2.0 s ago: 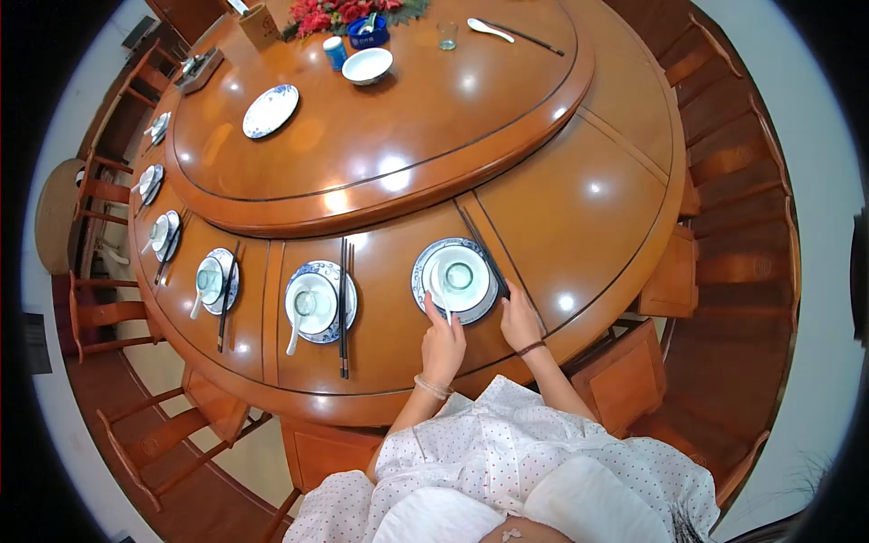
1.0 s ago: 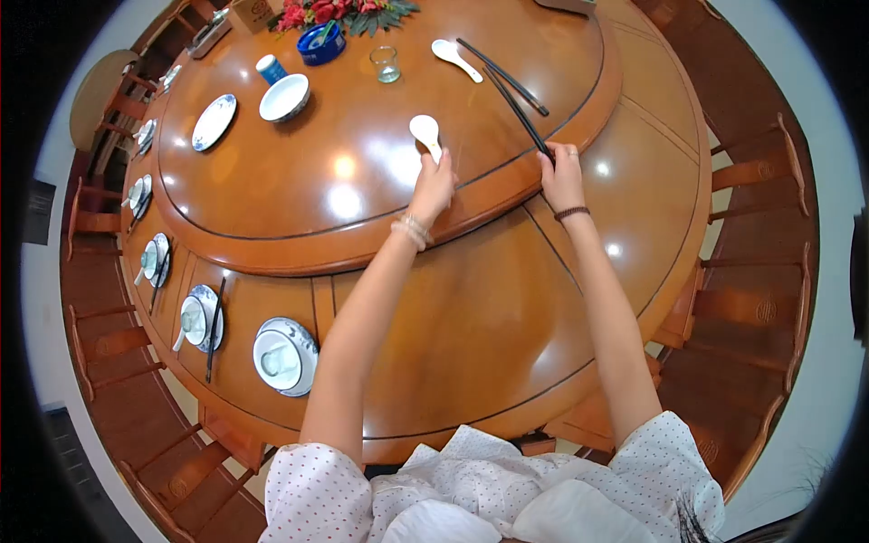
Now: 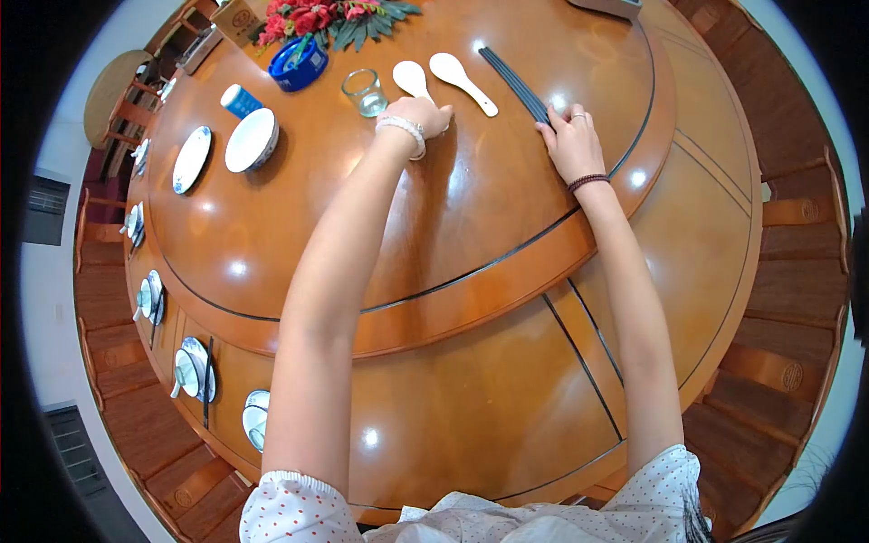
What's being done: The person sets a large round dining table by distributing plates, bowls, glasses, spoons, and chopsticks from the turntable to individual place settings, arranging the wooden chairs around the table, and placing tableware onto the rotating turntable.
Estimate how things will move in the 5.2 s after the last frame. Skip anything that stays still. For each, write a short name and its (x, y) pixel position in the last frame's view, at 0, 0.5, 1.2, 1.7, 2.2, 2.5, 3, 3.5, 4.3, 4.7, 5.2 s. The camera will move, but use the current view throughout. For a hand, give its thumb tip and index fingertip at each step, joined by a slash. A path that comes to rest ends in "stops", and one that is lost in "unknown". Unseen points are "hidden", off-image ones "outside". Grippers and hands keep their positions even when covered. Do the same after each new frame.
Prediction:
small clear glass: (258, 429) (258, 429) (258, 429) (258, 429) (249, 439) (194, 442) (298, 144) (318, 101) stops
white bowl with blue rim: (257, 425) (257, 425) (257, 425) (257, 425) (262, 432) (267, 431) (161, 321) (203, 168) (211, 149) stops
blue and white floral plate: (258, 417) (258, 417) (258, 417) (258, 417) (258, 417) (258, 417) (258, 417) (258, 417) (258, 423) (268, 424) (169, 325)
left hand: (447, 110)/(418, 128) (441, 115)/(426, 126) (447, 121)/(408, 126) (273, 498)/(283, 503) (253, 438)/(263, 423) (259, 436)/(263, 414) (158, 334)/(165, 319) (193, 191)/(207, 180) (198, 165)/(214, 166) (193, 165)/(211, 167) (140, 333)/(152, 304)
right hand: (538, 126)/(549, 110) (467, 106)/(478, 86) (475, 175)/(505, 139) (312, 472)/(316, 468) (256, 450)/(242, 435) (190, 449)/(188, 417) (279, 162)/(310, 132) (310, 128)/(349, 101) (280, 419)/(293, 414) (298, 424)/(306, 424) (200, 315)/(204, 310)

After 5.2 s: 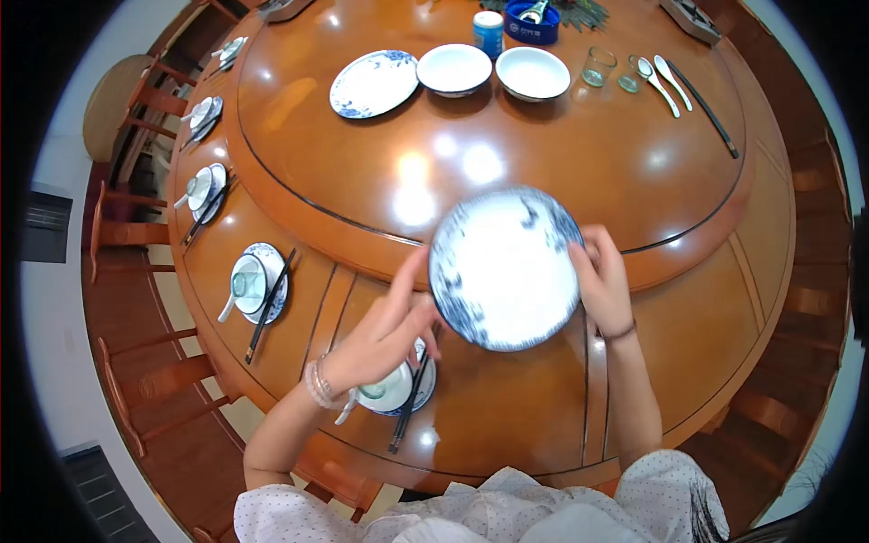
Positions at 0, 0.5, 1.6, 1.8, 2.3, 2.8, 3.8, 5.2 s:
white ceramic spoon: (354, 392) (354, 392) (354, 392) (354, 392) (354, 392) (354, 392) (354, 392) (299, 340)
pair of black chopsticks: (410, 400) (410, 400) (410, 400) (410, 400) (410, 400) (410, 400) (410, 400) (548, 279)
blue and white floral plate: (506, 269) (369, 105) (399, 72) (401, 61) (326, 0) stops
round wooden turntable: (496, 88) (496, 88) (496, 88) (496, 88) (477, 75) (484, 56) (448, 82) (448, 82)
left hand: (430, 296)/(425, 247) (310, 124)/(313, 114) (333, 83)/(341, 87) (337, 68)/(347, 79) (237, 233)/(249, 256) (301, 441)/(317, 447) (319, 463)/(331, 467) (305, 373)/(293, 352)
right hand: (572, 245)/(571, 240) (377, 122)/(382, 126) (389, 81)/(401, 87) (382, 74)/(405, 77) (467, 270)/(479, 244) (462, 284)/(489, 254) (406, 382)/(416, 389) (526, 332)/(544, 316)

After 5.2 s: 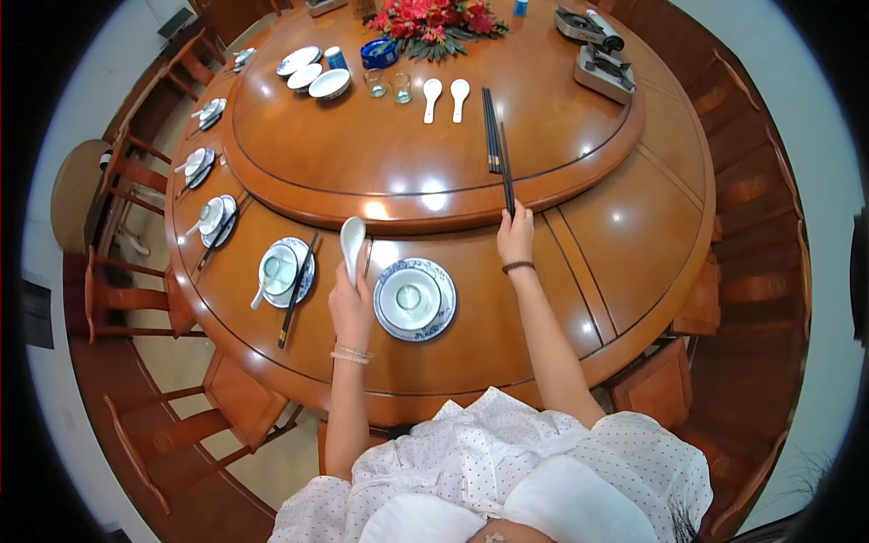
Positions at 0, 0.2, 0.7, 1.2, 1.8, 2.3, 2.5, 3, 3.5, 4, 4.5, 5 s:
white ceramic spoon: (353, 244) (396, 174) (435, 88) stops
pair of black chopsticks: (506, 171) (504, 136) (480, 131) (477, 138) (486, 139) (550, 111) stops
small clear glass: (409, 297) (409, 297) (409, 297) (409, 297) (409, 297) (409, 297) (409, 297) (406, 295) (422, 173) (436, 171) (442, 157) (396, 101)
white bowl with blue rim: (410, 299) (410, 299) (410, 299) (410, 299) (410, 299) (410, 299) (410, 299) (406, 297) (349, 193) (356, 132) (338, 100) (349, 77)
left hand: (359, 274)/(346, 261) (395, 201)/(389, 196) (439, 103)/(427, 105) (440, 103)/(429, 105) (453, 102)/(436, 102) (343, 293)/(337, 286) (376, 320)/(369, 315) (394, 308)/(393, 302) (332, 206)/(337, 205) (341, 142)/(346, 144) (323, 113)/(329, 113) (340, 87)/(345, 90)
right hand: (506, 210)/(513, 199) (502, 167)/(511, 161) (472, 137)/(489, 134) (460, 138)/(484, 133) (466, 141)/(488, 130) (483, 145)/(507, 131) (460, 218)/(465, 209) (411, 309)/(400, 285) (408, 184)/(423, 168) (420, 182)/(442, 165) (430, 166)/(449, 150) (383, 109)/(404, 95)

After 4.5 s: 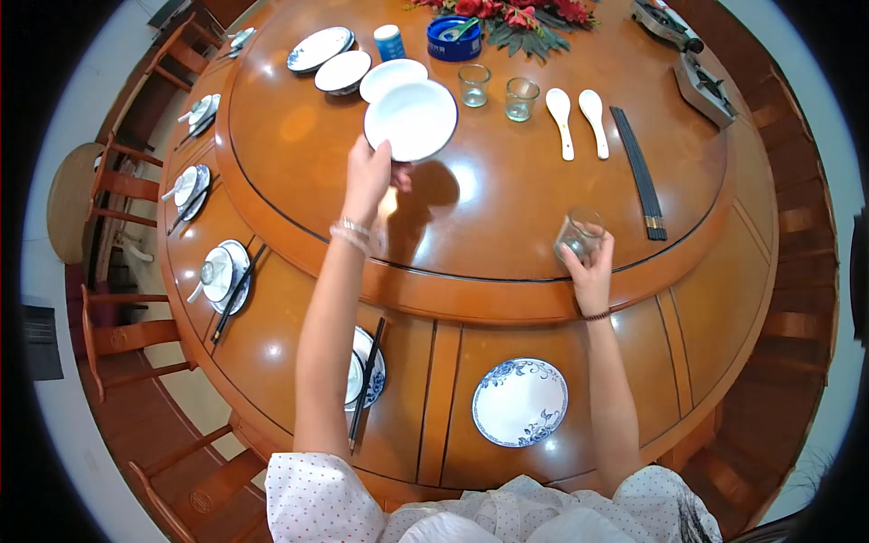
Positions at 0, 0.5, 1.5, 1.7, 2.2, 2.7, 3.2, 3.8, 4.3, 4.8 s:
small clear glass: (580, 236) (502, 126) (517, 118) (524, 121) stops
white bowl with blue rim: (411, 119) (414, 73) (432, 80) (432, 82) (433, 84) (439, 92) stops
blue and white floral plate: (520, 402) (520, 402) (520, 402) (520, 402) (520, 402) (520, 402) (516, 409) (302, 244) (289, 96) (325, 68)
round wooden turntable: (475, 109) (475, 109) (475, 109) (475, 109) (475, 109) (475, 109) (475, 109) (448, 88) (438, 97) (452, 108)
left hand: (386, 141)/(394, 140) (400, 89)/(405, 92) (421, 89)/(419, 99) (416, 94)/(421, 101) (427, 102)/(396, 97) (476, 420)/(462, 405) (492, 439)/(480, 424) (270, 284)/(269, 268) (267, 120)/(266, 121) (300, 87)/(303, 85)
right hand: (562, 248)/(587, 224) (481, 137)/(511, 116) (501, 141)/(538, 113) (507, 145)/(540, 121) (507, 149)/(545, 117) (561, 241)/(575, 206) (577, 386)/(588, 362) (451, 296)/(479, 265) (435, 261)/(446, 230) (329, 90)/(364, 83)

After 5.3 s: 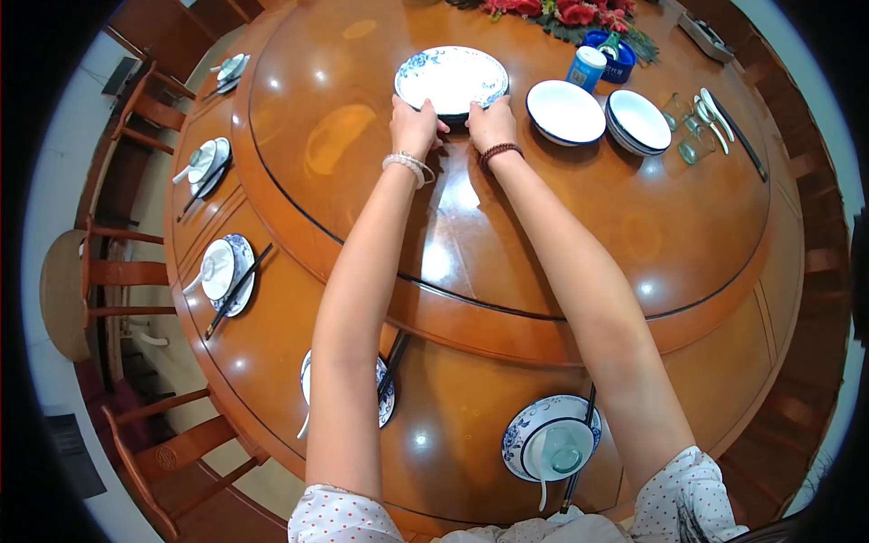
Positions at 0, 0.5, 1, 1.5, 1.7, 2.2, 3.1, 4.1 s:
white ceramic spoon: (543, 483) (543, 483) (543, 483) (535, 482) (535, 492) (721, 385) (709, 120) (711, 124)
pair of black chopsticks: (580, 448) (580, 448) (580, 448) (579, 454) (583, 449) (768, 314) (744, 155) (740, 146)
blue and white floral plate: (452, 80) (436, 66) stops
left hand: (429, 96)/(418, 104) (453, 203)/(434, 179) (538, 512)/(528, 501) (555, 493)/(531, 484) (551, 518)/(536, 508) (727, 421)/(712, 419) (717, 146)/(700, 127) (726, 150)/(699, 126)
right hand: (471, 104)/(510, 99) (641, 297)/(647, 266) (644, 324)/(660, 290) (572, 476)/(609, 442) (575, 473)/(606, 440) (766, 355)/(771, 338) (751, 161)/(747, 152) (750, 158)/(745, 144)

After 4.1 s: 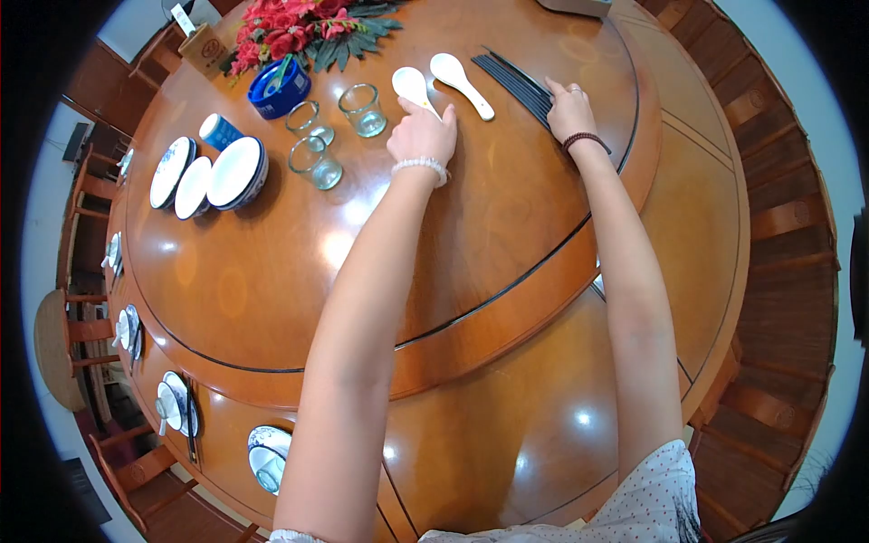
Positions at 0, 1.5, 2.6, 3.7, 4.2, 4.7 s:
white ceramic spoon: (413, 90) (325, 117) stops
small clear glass: (269, 475) (244, 492) (315, 170) (110, 292) stops
white bowl with blue rim: (270, 468) (261, 476) (209, 346) (206, 174) (168, 212) (168, 212)
left hand: (451, 111)/(394, 103) (270, 481)/(272, 467) (224, 350)/(234, 333) (212, 185)/(211, 176) (168, 322)/(167, 292) (243, 471)/(244, 455)
right hand: (556, 101)/(547, 83) (268, 486)/(258, 474) (356, 164)/(401, 137) (241, 169)/(262, 147) (249, 355)/(256, 323) (288, 362)/(288, 333)

